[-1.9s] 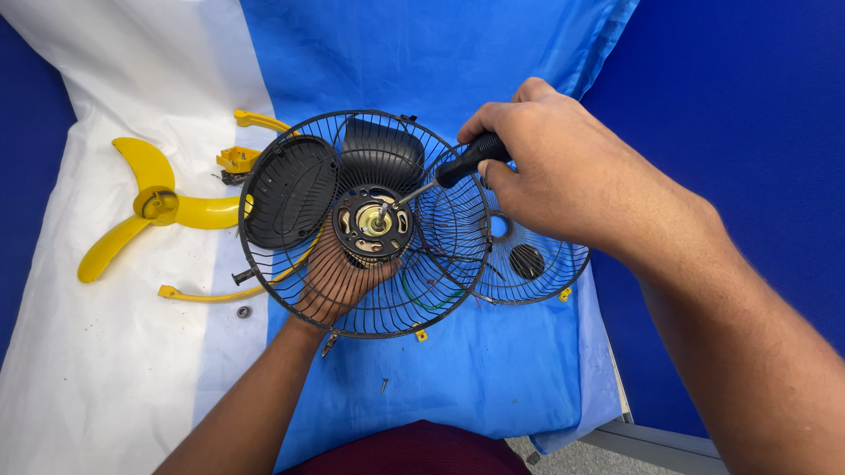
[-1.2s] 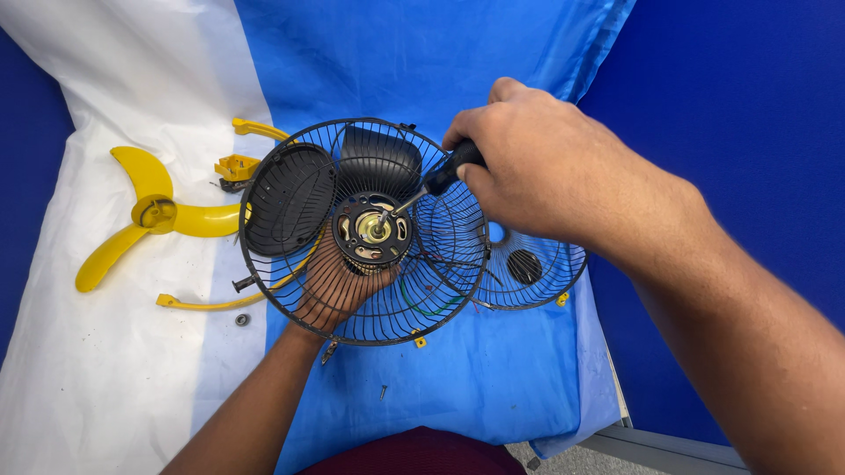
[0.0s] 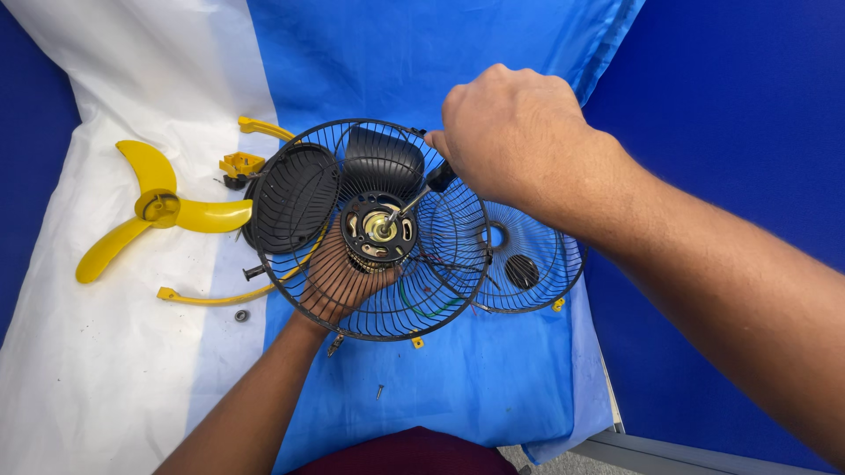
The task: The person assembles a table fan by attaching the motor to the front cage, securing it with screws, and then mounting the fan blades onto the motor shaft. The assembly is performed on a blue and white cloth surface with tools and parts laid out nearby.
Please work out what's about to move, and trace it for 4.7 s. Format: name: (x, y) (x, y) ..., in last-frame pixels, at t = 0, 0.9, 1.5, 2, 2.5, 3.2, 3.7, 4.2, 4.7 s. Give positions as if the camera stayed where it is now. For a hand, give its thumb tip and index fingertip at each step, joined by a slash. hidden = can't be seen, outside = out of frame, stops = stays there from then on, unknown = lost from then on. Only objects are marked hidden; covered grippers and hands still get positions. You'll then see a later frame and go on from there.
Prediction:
black-handled screwdriver: (437, 181) (441, 177) (445, 181) (442, 181) (448, 180) (453, 189) (441, 183) (438, 189) (445, 186)
right hand: (437, 156)/(483, 137) (450, 169)/(492, 132) (454, 174)/(507, 137) (464, 181)/(493, 146) (466, 186)/(497, 148) (453, 170)/(505, 155) (460, 186)/(469, 153) (451, 199)/(459, 149) (455, 200)/(472, 149)

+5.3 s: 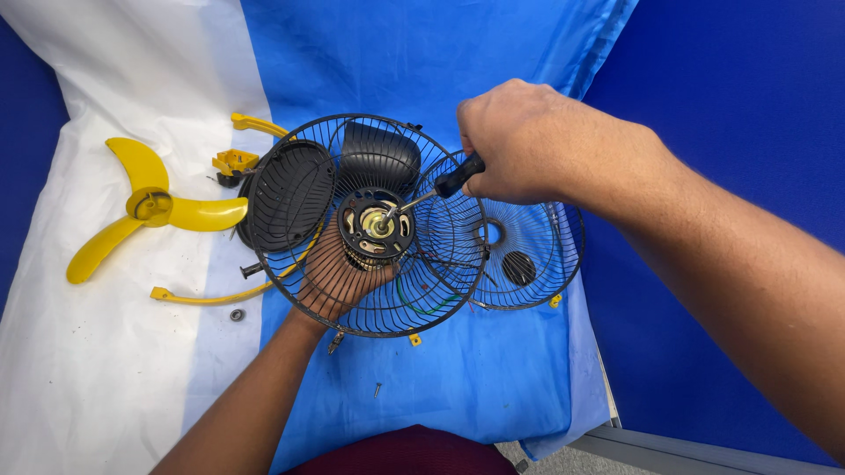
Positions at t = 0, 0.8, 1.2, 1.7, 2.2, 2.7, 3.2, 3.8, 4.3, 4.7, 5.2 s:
black-handled screwdriver: (448, 185) (458, 151) (552, 183) (530, 251) (442, 291) (437, 334) (409, 225) (391, 198) (398, 209) (462, 221) (570, 224)
black wire fan cage with motor: (374, 226) (366, 230) (366, 226) (329, 207) (238, 208) (262, 229) (283, 249) (273, 250) (228, 248) (218, 247) (313, 245)
small metal screw: hidden hidden hidden (402, 224) (402, 224) (402, 224) hidden hidden hidden hidden (517, 207)
left hand: (404, 269)/(384, 210) (404, 274)/(374, 209) (396, 274)/(352, 204) (377, 244)/(344, 201) (293, 241)/(255, 208) (313, 263)/(272, 227) (336, 276)/(293, 240) (332, 277)/(274, 240) (290, 276)/(244, 245) (275, 275)/(243, 250) (372, 274)/(328, 236)
right hand: (472, 189)/(493, 151) (487, 136)/(518, 148) (547, 198)/(528, 188) (498, 269)/(495, 259) (433, 305)/(426, 294) (424, 342)/(435, 335) (394, 235)/(389, 228) (386, 217)/(394, 213) (382, 221)/(387, 229) (420, 219)/(419, 220) (530, 208)/(520, 207)

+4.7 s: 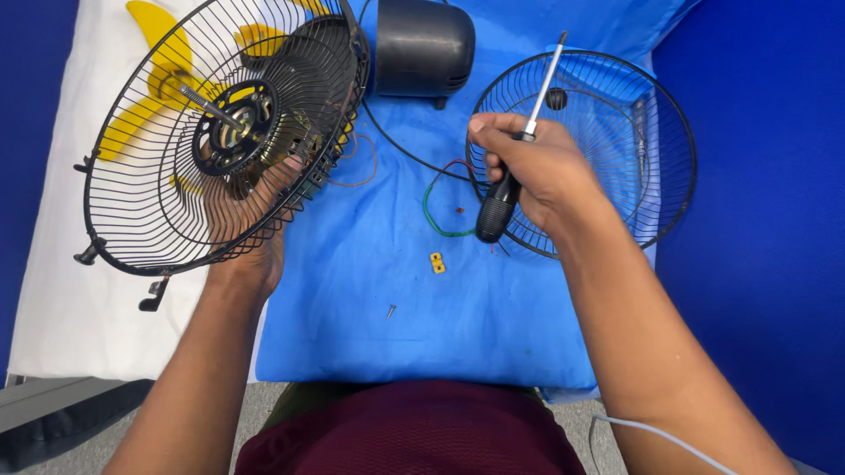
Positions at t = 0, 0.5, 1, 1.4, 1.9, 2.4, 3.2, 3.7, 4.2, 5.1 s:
black-handled screwdriver: (526, 140) (674, 163) (652, 138) (460, 138) (451, 249) (487, 264) (477, 143) (419, 141) (390, 142) (349, 116)
black wire fan cage with motor: (234, 129) (341, 144) (361, 155) (379, 163) (375, 153) (378, 166) stops
small metal screw: hidden (603, 129) (565, 110) (398, 156) (402, 297) (438, 300) hidden hidden hidden hidden
left hand: (294, 172)/(265, 139) (404, 189)/(360, 135) (406, 207)/(358, 137) (414, 217)/(372, 141) (415, 204)/(361, 134) (413, 214)/(367, 139) (408, 214)/(369, 139) (412, 209)/(375, 143) (412, 211)/(377, 143) (415, 206)/(388, 138)
right hand: (473, 131)/(472, 132) (622, 132)/(608, 131) (586, 115)/(573, 114) (405, 158)/(405, 164) (406, 300)/(409, 297) (440, 299)/(443, 299) (405, 163)/(407, 168) (377, 171)/(382, 164) (364, 179)/(366, 166) (372, 175)/(361, 161)

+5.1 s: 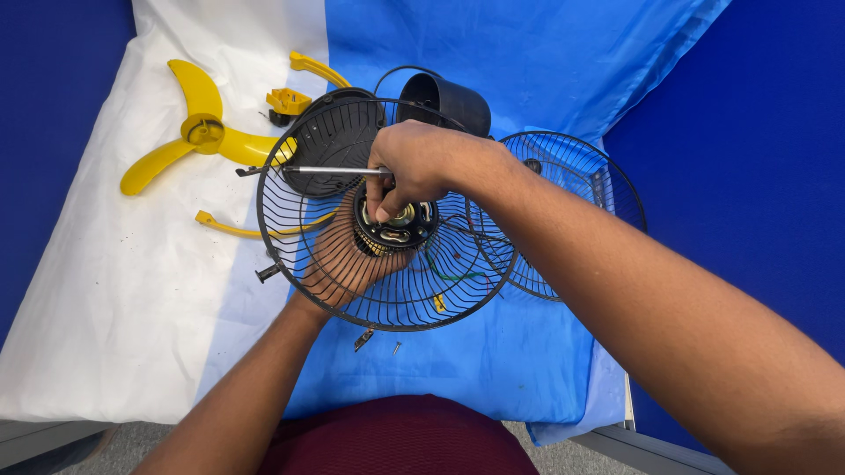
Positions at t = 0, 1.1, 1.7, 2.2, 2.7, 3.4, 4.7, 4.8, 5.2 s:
black-handled screwdriver: (370, 172) (366, 183) (433, 119) (476, 180) (449, 186) (448, 188) (445, 190) (445, 189) (431, 188)
right hand: (388, 223)/(377, 211) (381, 227)/(373, 214) (444, 160)/(422, 119) (490, 201)/(476, 158) (472, 196)/(452, 163) (476, 197)/(453, 164) (466, 197)/(457, 170) (466, 199)/(453, 170) (450, 190)/(453, 151)

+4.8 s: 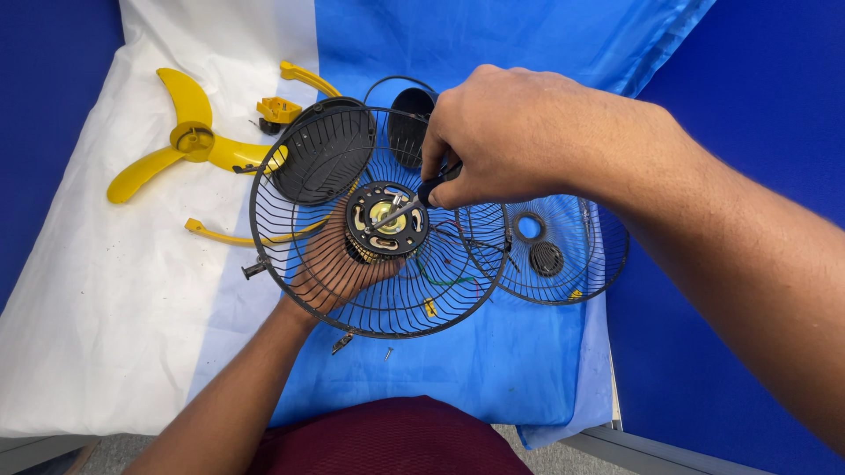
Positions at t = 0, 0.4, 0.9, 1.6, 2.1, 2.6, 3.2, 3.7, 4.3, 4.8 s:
black-handled screwdriver: (428, 193) (413, 192) (402, 195) (402, 188) (407, 186) (404, 181) (408, 185) (405, 176) (407, 189) (426, 199)
black wire fan cage with motor: (384, 219) (384, 222) (384, 222) (385, 223) (386, 229) (386, 223) (389, 222) (387, 226) (389, 227) (399, 228)
left hand: (408, 266)/(379, 195) (407, 266)/(379, 199) (407, 269)/(381, 200) (407, 270)/(382, 199) (410, 273)/(392, 207) (408, 270)/(389, 198) (410, 268)/(392, 199) (409, 273)/(392, 200) (414, 277)/(396, 204) (415, 278)/(401, 208)
right hand: (448, 202)/(435, 174) (432, 193)/(435, 155) (408, 190)/(421, 150) (427, 191)/(432, 152) (437, 170)/(446, 143) (433, 180)/(411, 140) (426, 188)/(403, 151) (428, 168)/(440, 139) (439, 190)/(413, 154) (425, 194)/(442, 181)

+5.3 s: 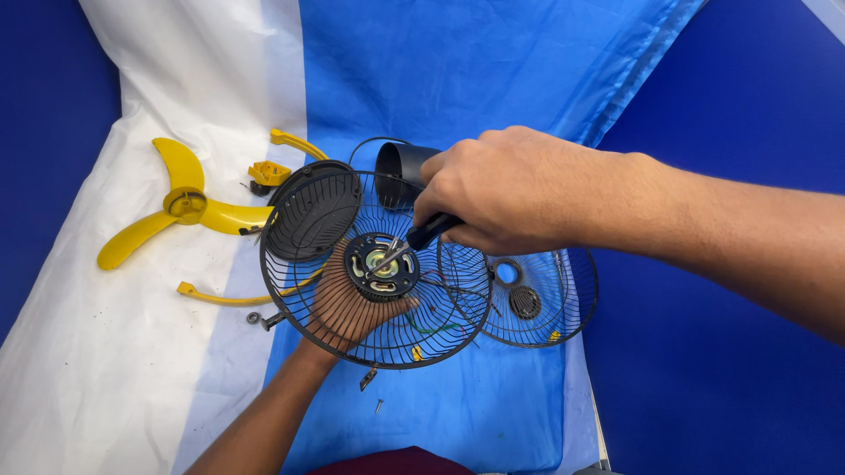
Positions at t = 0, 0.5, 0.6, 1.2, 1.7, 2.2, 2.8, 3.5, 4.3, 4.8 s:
black-handled screwdriver: (419, 237) (434, 251) (438, 251) (450, 256) (426, 278) (437, 261) (446, 267) (454, 275) (451, 276) (443, 277)
black wire fan cage with motor: (380, 267) (393, 275) (396, 278) (404, 278) (396, 283) (397, 273) (399, 285) (405, 282) stops
left hand: (417, 305)/(396, 253) (423, 308)/(401, 262) (423, 310)/(397, 262) (423, 316)/(397, 263) (425, 319)/(402, 266) (419, 308)/(399, 264) (425, 314)/(410, 275) (429, 317)/(405, 267) stops
right hand: (455, 243)/(425, 227) (447, 246)/(447, 235) (455, 240)/(471, 238) (465, 255)/(460, 239) (461, 288)/(457, 275) (447, 271)/(429, 236) (451, 246)/(450, 253) (472, 259)/(458, 253) (462, 263)/(478, 262) (460, 277)/(519, 273)

